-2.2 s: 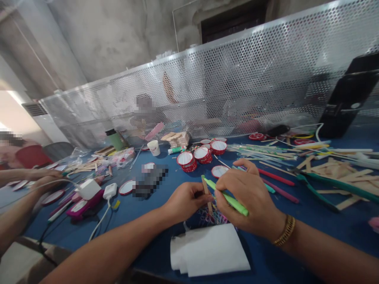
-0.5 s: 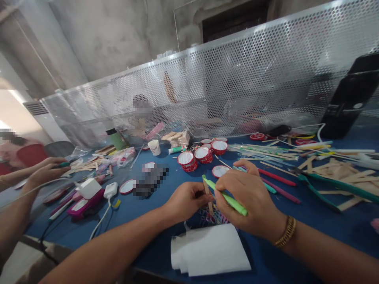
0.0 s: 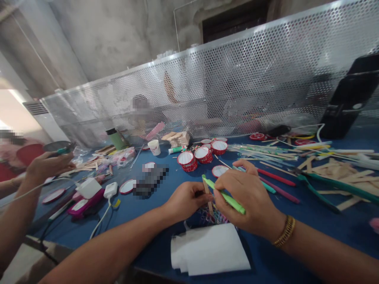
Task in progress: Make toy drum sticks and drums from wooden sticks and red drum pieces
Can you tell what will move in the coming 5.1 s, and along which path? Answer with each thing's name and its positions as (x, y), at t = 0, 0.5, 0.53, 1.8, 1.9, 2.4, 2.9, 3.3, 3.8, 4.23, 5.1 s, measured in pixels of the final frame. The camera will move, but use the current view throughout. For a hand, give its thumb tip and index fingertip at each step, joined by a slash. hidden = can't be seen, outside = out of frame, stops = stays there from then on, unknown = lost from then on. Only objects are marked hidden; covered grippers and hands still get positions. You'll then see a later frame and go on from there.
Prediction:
light green marker: (225, 196) (227, 196) (227, 196) (229, 195) (229, 195) (228, 184) (230, 185) (233, 189) (231, 191) stops
right hand: (218, 189)/(220, 196) (221, 188)/(222, 195) (221, 188)/(222, 195) (222, 188)/(223, 193) (222, 187)/(222, 192) (219, 181)/(214, 176) (219, 182)/(214, 180) (223, 183)/(225, 188) (221, 184)/(222, 190) (219, 184)/(222, 190) (220, 188)/(222, 191)

